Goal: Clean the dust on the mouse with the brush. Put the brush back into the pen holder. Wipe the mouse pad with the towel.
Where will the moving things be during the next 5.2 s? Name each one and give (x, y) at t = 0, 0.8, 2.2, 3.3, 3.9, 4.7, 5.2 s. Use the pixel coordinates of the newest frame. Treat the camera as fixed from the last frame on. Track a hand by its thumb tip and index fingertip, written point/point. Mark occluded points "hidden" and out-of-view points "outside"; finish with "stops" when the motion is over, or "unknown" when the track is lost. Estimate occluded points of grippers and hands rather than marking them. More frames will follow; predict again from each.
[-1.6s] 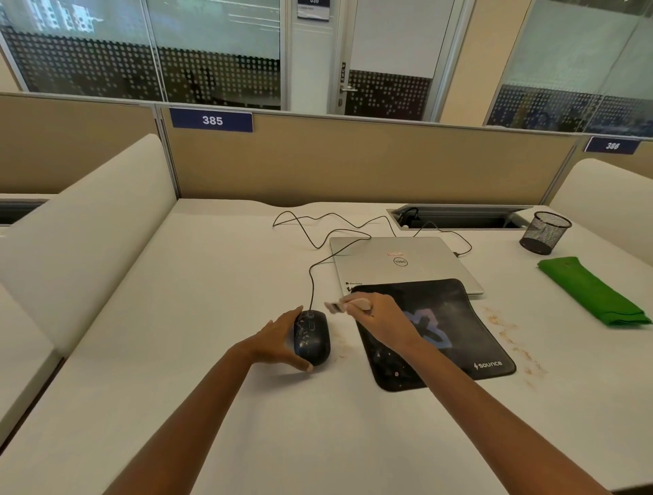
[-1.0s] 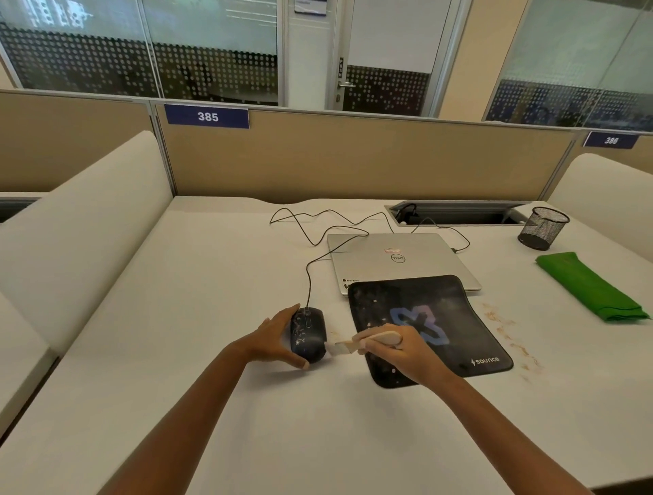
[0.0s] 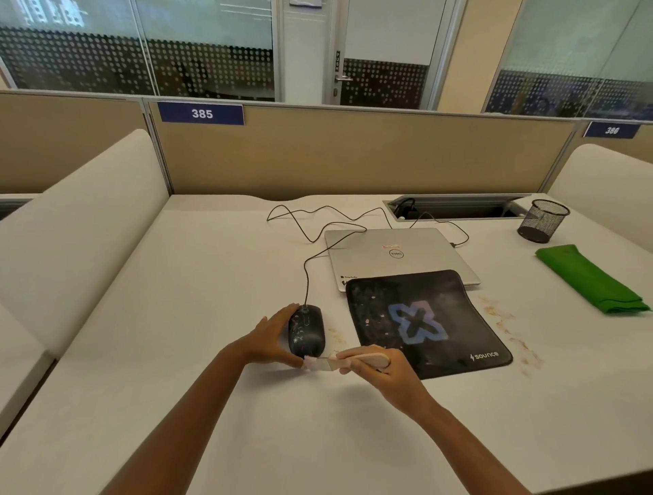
small wooden-handled brush: (347, 362) (441, 356) (569, 279) (599, 198) (554, 212) (550, 217) (550, 217)
left hand: (307, 365)/(303, 308) (397, 333)/(399, 312) (557, 279)/(554, 273) (581, 228)/(564, 205) (567, 238)/(552, 216) (560, 271)/(548, 255) (545, 287)/(537, 264)
right hand: (349, 359)/(339, 357) (448, 355)/(438, 350) (585, 273)/(587, 268) (627, 192)/(618, 189) (572, 201)/(563, 206) (568, 266)/(567, 252) (567, 276)/(566, 253)

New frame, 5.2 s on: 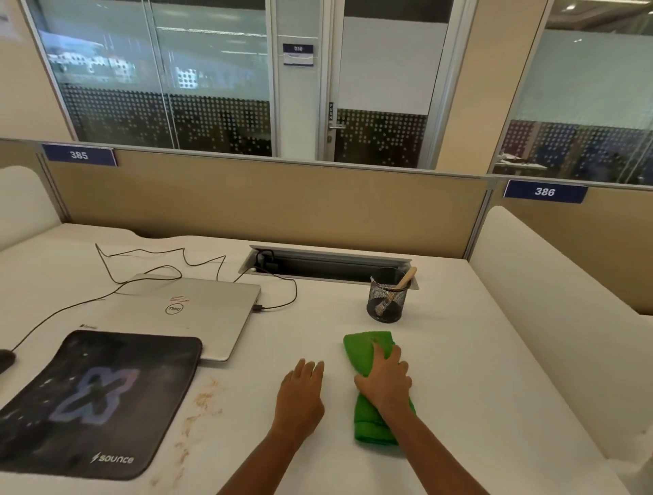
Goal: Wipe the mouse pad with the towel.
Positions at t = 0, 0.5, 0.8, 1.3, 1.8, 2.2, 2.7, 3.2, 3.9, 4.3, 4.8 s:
folded green towel: (375, 388) (276, 378) (157, 398) (64, 404) (108, 376) (101, 380) (66, 413) (62, 420) (30, 436) (32, 442) (46, 462)
black mouse pad with X logo: (98, 396) (98, 396) (98, 396) (98, 396) (98, 396) (98, 396) (98, 396) (88, 404) (73, 403) stops
left hand: (306, 382)/(319, 349) (241, 366)/(250, 343) (150, 370)/(170, 379) (56, 383)/(85, 383) (57, 369)/(81, 330) (51, 386)/(86, 329) (48, 386)/(83, 333) (31, 404)/(84, 345) (27, 408)/(84, 345) stops
right hand: (356, 372)/(378, 340) (262, 350)/(295, 319) (150, 368)/(195, 327) (73, 360)/(109, 321) (86, 364)/(101, 325) (87, 365)/(97, 333) (83, 371)/(103, 355) (56, 389)/(75, 369) (13, 415)/(30, 398) (29, 399)/(55, 386) (57, 401)/(82, 384)

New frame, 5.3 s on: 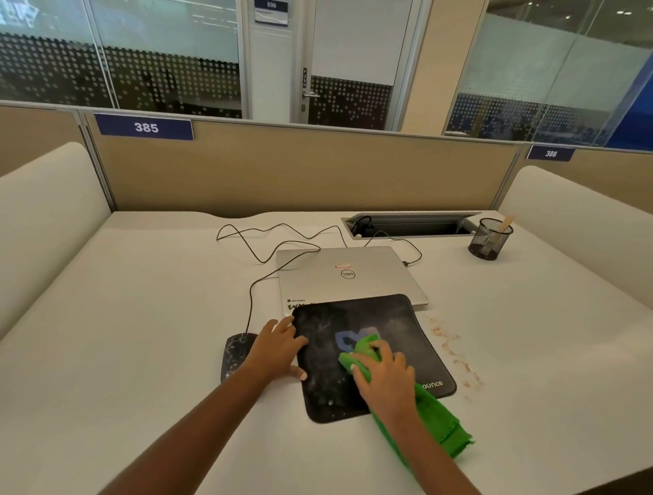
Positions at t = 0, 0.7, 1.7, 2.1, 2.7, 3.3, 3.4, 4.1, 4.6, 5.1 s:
folded green towel: (407, 400) (386, 433) (418, 448) (407, 438) (395, 401) (368, 395) (381, 418) (405, 422) (408, 424) (387, 426)
left hand: (309, 370)/(306, 331) (309, 402)/(308, 333) stops
right hand: (353, 359)/(355, 345) (321, 427)/(320, 411) (351, 441)/(347, 418) (339, 417)/(338, 398) (340, 365)/(341, 353) (311, 372)/(309, 358) (320, 392)/(316, 377) (344, 391)/(338, 376) (342, 419)/(338, 396) (323, 425)/(321, 403)

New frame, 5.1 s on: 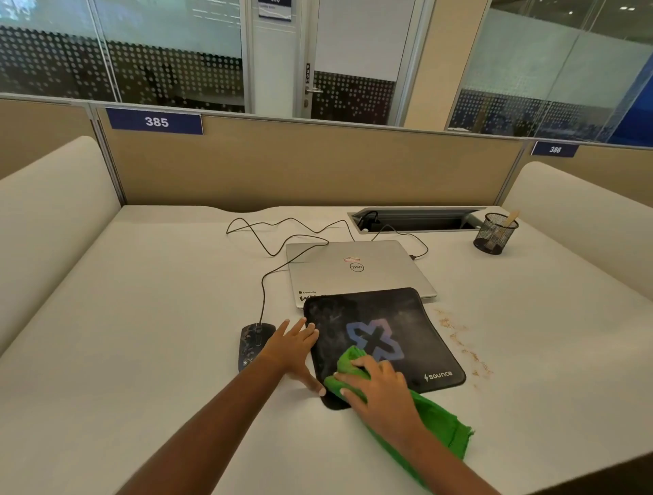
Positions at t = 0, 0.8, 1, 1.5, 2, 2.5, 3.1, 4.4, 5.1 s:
folded green towel: (400, 411) (360, 349) (380, 342) (363, 348) (384, 375) (418, 389) (390, 389) (417, 381) (413, 345)
left hand: (323, 388)/(320, 324) (326, 387)/(319, 325) (326, 388)/(316, 330) (325, 388)/(316, 330) (325, 387)/(315, 332) (324, 388)/(316, 331) (317, 368)/(304, 316) (336, 379)/(337, 330) (338, 367)/(339, 326)
right hand: (338, 410)/(335, 389) (314, 319)/(314, 314) (339, 315)/(339, 309) (318, 324)/(317, 317) (339, 341)/(346, 322) (378, 349)/(382, 327) (356, 346)/(349, 324) (383, 357)/(380, 330) (385, 325)/(378, 303)

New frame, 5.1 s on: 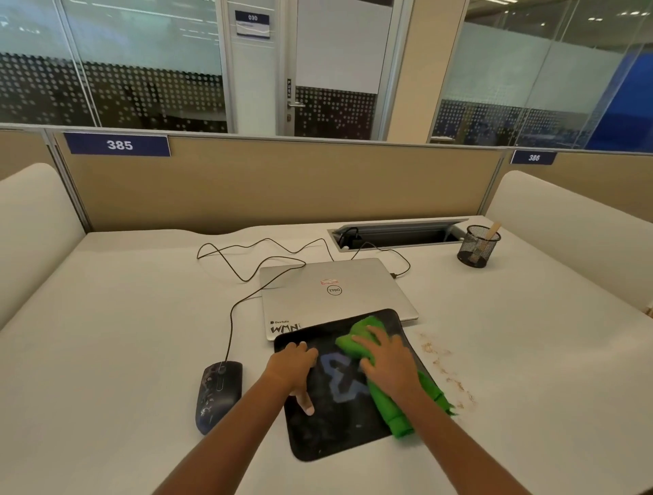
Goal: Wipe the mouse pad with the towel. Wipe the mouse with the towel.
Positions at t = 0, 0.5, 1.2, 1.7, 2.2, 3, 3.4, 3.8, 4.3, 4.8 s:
folded green towel: (394, 376) (359, 377) (363, 426) (369, 440) (436, 417) (376, 417) (387, 427) (340, 400) (248, 373) (241, 387)
left hand: (312, 406)/(314, 358) (310, 408)/(313, 357) (308, 402)/(308, 339) (309, 401)/(307, 342) (312, 403)/(305, 348) (310, 403)/(303, 346) (311, 402)/(304, 348) (260, 370)/(254, 333) (226, 441)/(176, 369) (225, 428)/(176, 367)
right hand: (364, 354)/(356, 330) (323, 358)/(316, 330) (318, 405)/(316, 370) (321, 423)/(328, 384) (404, 380)/(410, 355) (339, 388)/(331, 361) (348, 395)/(344, 366) (308, 365)/(303, 341) (214, 348)/(217, 326) (204, 366)/(210, 350)

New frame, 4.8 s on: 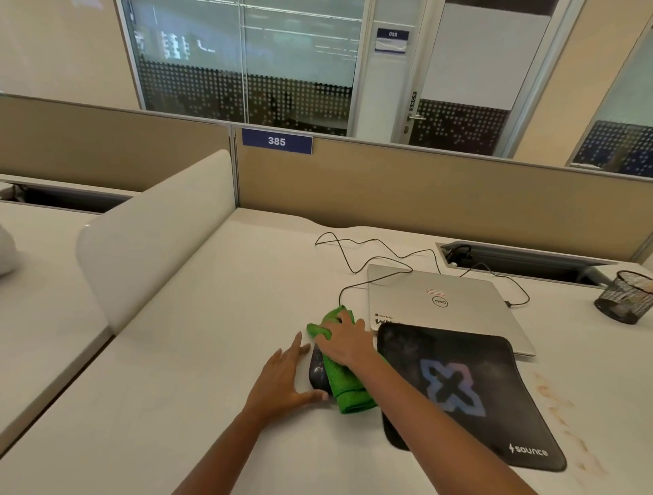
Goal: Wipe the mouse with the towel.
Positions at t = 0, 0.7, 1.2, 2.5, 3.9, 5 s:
folded green towel: (344, 362) (347, 412) (374, 422) (354, 382) (366, 403) (380, 397)
left hand: (331, 391)/(298, 327) (329, 395)/(296, 329) (328, 397)/(300, 334) (326, 396)/(301, 335) (305, 381)/(311, 341) (306, 382)/(315, 344)
right hand: (319, 333)/(323, 323) (320, 381)/(312, 357) (336, 380)/(323, 373) (327, 352)/(313, 340) (338, 392)/(318, 369) (349, 361)/(342, 339)

